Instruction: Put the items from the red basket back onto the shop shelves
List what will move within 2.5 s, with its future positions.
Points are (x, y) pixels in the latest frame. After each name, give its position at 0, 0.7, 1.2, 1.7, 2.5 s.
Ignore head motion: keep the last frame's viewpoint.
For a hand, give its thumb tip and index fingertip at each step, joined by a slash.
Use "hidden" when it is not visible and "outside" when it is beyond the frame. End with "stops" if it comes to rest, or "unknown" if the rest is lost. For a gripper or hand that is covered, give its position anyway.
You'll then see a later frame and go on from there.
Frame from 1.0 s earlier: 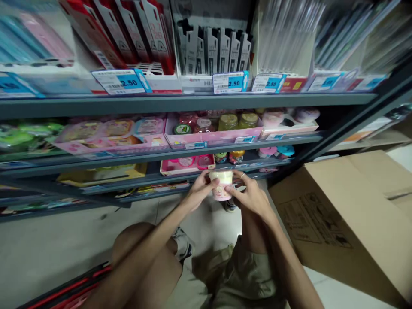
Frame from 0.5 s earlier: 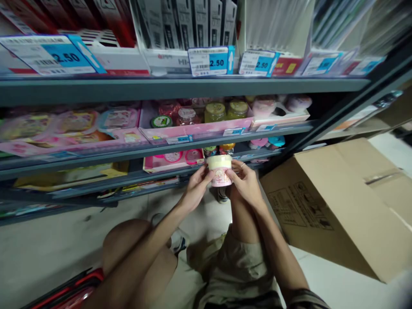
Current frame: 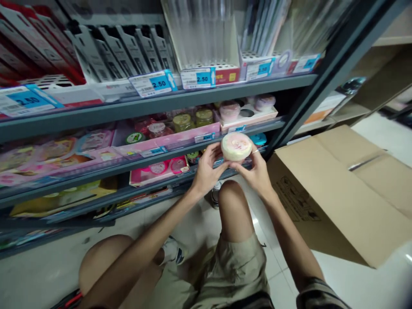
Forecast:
pink tub with cream lid: (236, 148) (259, 102) (253, 100) (247, 99) (248, 110)
left hand: (234, 162)/(224, 143) (217, 200)/(220, 195) (196, 213)/(198, 211) stops
right hand: (231, 165)/(242, 140) (248, 109)/(264, 91) unknown

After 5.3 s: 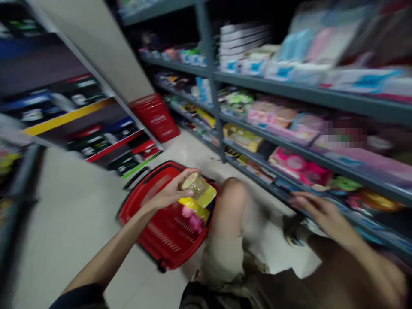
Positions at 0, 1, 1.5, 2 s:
translucent yellow jar: (195, 185) (334, 167) (339, 167) (335, 167)
left hand: (197, 191)/(203, 173) (328, 166)/(327, 162) (336, 174)/(333, 165) (332, 179)/(327, 160)
right hand: (286, 192)/(279, 191) (343, 180)/(348, 167) (345, 176)/(352, 166) (347, 180)/(355, 166)

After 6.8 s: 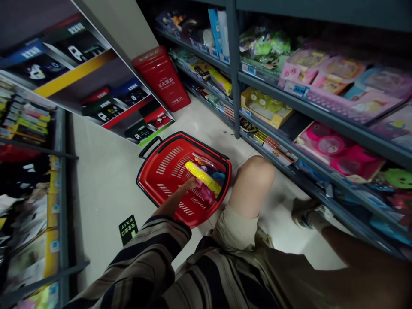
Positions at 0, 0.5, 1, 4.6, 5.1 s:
long yellow colorful package: (203, 177) (191, 168) (172, 155) hidden hidden

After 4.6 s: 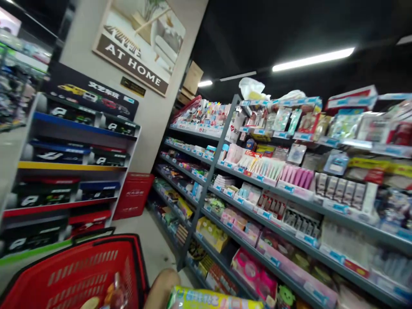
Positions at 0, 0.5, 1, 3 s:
long yellow colorful package: hidden hidden (234, 248) (189, 235)

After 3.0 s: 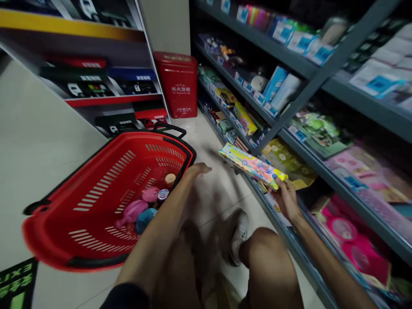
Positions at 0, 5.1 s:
right hand: (276, 178)/(274, 179) (205, 249)/(198, 251)

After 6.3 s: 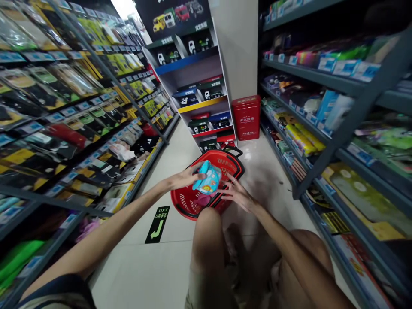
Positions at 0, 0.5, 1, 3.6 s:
round turquoise cartoon tub: (207, 179) (263, 173) (276, 178) (261, 181)
left hand: (208, 177)/(209, 167) (249, 167)/(259, 166) (273, 195)/(273, 171) unknown
right hand: (228, 184)/(226, 173) (279, 176)/(272, 169) (301, 176)/(280, 173) (276, 172)/(270, 169)

